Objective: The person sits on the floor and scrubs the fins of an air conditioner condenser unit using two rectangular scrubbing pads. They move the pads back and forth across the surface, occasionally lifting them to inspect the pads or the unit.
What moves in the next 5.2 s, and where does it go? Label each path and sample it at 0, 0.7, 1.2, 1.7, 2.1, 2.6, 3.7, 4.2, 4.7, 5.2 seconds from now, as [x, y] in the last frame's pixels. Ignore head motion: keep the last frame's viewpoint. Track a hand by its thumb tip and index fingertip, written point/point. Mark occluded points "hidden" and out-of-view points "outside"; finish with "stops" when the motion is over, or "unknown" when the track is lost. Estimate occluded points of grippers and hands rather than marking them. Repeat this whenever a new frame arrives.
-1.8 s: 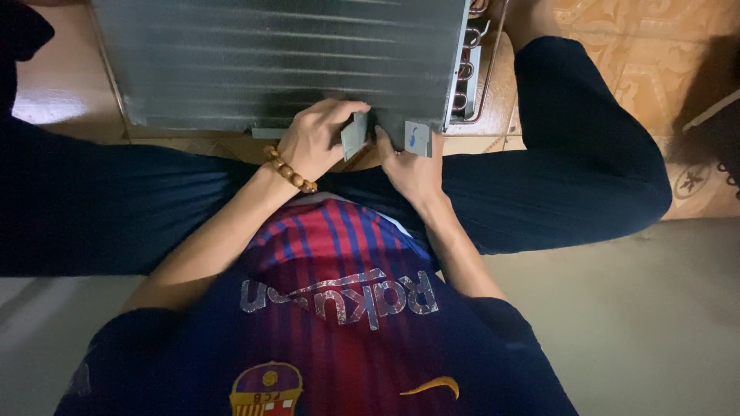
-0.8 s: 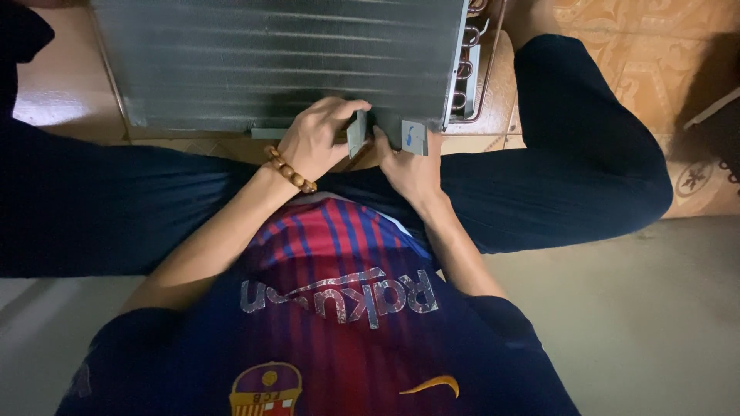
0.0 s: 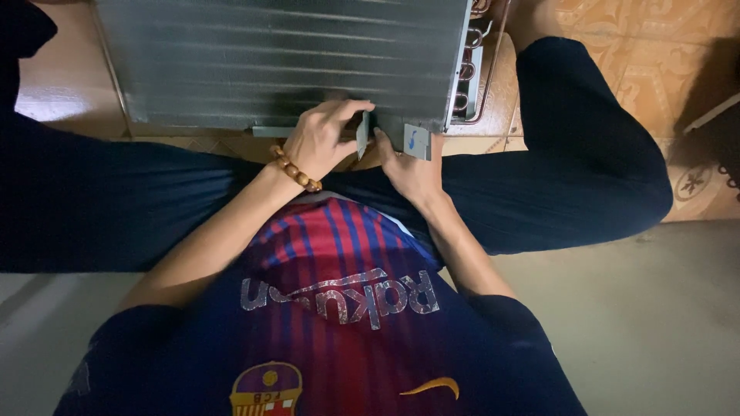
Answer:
right hand: [382, 124]/[380, 116] [387, 123]/[391, 113] [384, 126]/[392, 110] [386, 126]/[390, 112] [386, 126]/[388, 116] [384, 125]/[381, 123] [391, 127]/[397, 112] [392, 124]/[393, 120] [389, 126]/[394, 113] [391, 128]/[391, 111]

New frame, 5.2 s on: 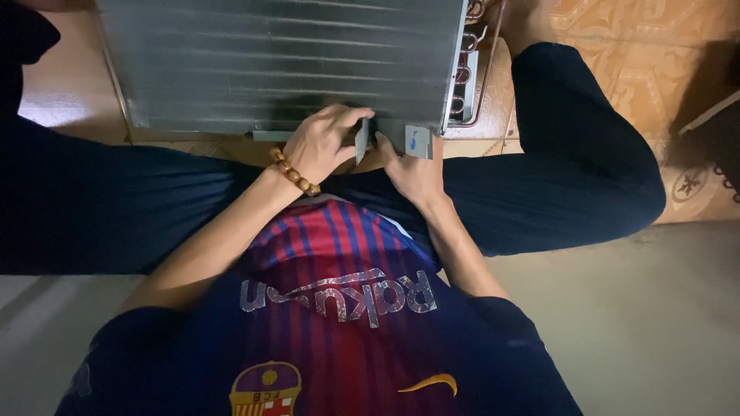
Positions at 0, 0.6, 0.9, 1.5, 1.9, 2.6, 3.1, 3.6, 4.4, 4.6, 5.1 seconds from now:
plain gray rectangular pad: [362, 140] [359, 139] [359, 138] [358, 139] [361, 138] [310, 104] [69, 83] outside outside outside hidden
gray pad with white label: [406, 138] [418, 137] [410, 137] [408, 136] [406, 136] [542, 104] outside outside outside outside outside
left hand: [355, 140]/[371, 108] [357, 135]/[369, 109] [357, 135]/[368, 109] [356, 134]/[369, 110] [351, 138]/[369, 107] [357, 114]/[346, 76] [173, 101]/outside outside outside unknown
right hand: [387, 133]/[387, 116] [396, 127]/[397, 128] [390, 128]/[393, 128] [387, 127]/[390, 130] [384, 133]/[386, 126] [512, 75]/[517, 66] outside outside outside outside unknown

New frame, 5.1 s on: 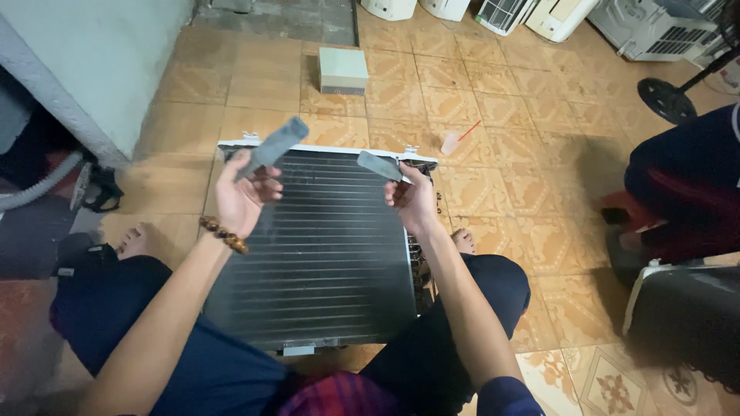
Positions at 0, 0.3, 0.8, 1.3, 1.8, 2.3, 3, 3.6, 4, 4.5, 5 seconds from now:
plain gray rectangular pad: [272, 148] [256, 134] [274, 167] [171, 132] [182, 149] [275, 182] [295, 216] [292, 233] [294, 233] [294, 241] [301, 252]
gray pad with white label: [384, 168] [392, 168] [397, 173] [392, 179] [391, 178] [378, 187] [346, 213] [351, 228] [353, 231] [351, 232] [353, 247]
left hand: [244, 152]/[248, 162] [253, 153]/[237, 136] [271, 177]/[259, 147] [169, 130]/[181, 146] [169, 135]/[196, 142] [278, 177]/[286, 174] [306, 220]/[304, 214] [300, 235]/[302, 230] [307, 226]/[289, 221] [310, 238]/[301, 229] [312, 250]/[303, 247]
right hand: [403, 156]/[394, 175] [401, 163]/[397, 168] [401, 163]/[401, 178] [396, 167]/[396, 182] [395, 168]/[394, 180] [372, 178]/[374, 189] [337, 219]/[340, 217] [341, 228]/[349, 232] [341, 225]/[344, 222] [328, 240]/[338, 226] [330, 253]/[344, 242]

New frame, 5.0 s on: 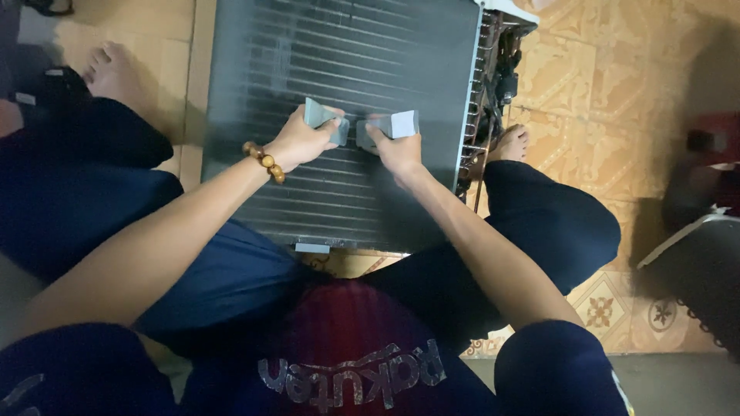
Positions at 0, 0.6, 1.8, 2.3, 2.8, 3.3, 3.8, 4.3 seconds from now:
left hand: [342, 121]/[327, 113] [342, 128]/[341, 118] stops
right hand: [359, 128]/[376, 118] [358, 128]/[377, 122] [355, 129]/[369, 133] stops

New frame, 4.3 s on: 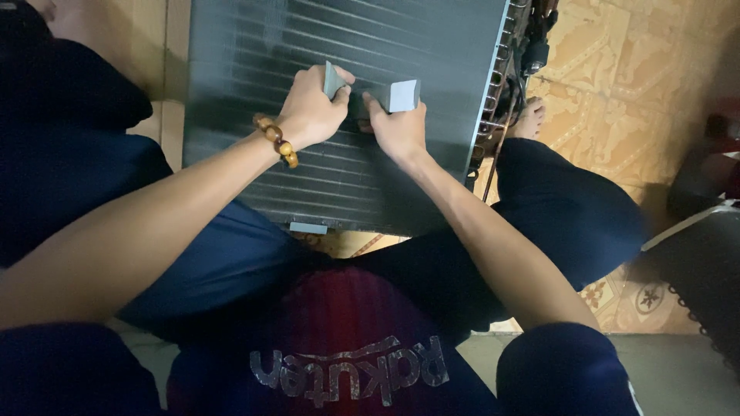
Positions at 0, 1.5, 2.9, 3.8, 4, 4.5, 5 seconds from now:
right hand: [369, 99]/[375, 95] [366, 99]/[372, 93] [369, 105]/[376, 102] [364, 109]/[375, 100] [364, 110]/[371, 106] [365, 111]/[374, 104] [364, 110]/[370, 109]

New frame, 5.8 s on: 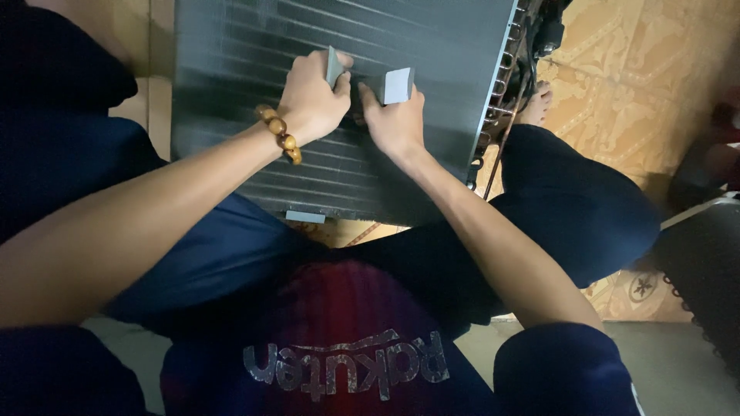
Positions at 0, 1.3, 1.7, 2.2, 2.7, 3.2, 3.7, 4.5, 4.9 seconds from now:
plain gray rectangular pad: [335, 68] [340, 46] [337, 48] [328, 69] [334, 64] [310, 53] [337, 13] outside [383, 7]
gray pad with white label: [387, 88] [408, 69] [418, 75] [414, 96] [434, 86] [452, 110] [490, 91] [419, 107] [427, 107]
left hand: [340, 76]/[348, 65] [354, 47]/[361, 32] [353, 55]/[358, 41] [340, 73]/[349, 60] [359, 61]/[366, 44] [324, 37]/[343, 33] [365, 10]/outside outside outside
right hand: [367, 90]/[376, 85] [375, 63]/[378, 66] [390, 73]/[392, 79] [394, 93]/[398, 89] [410, 77]/[412, 72] [430, 102]/[430, 86] [468, 78]/[480, 70] [402, 89]/[392, 78] [410, 92]/[410, 77]

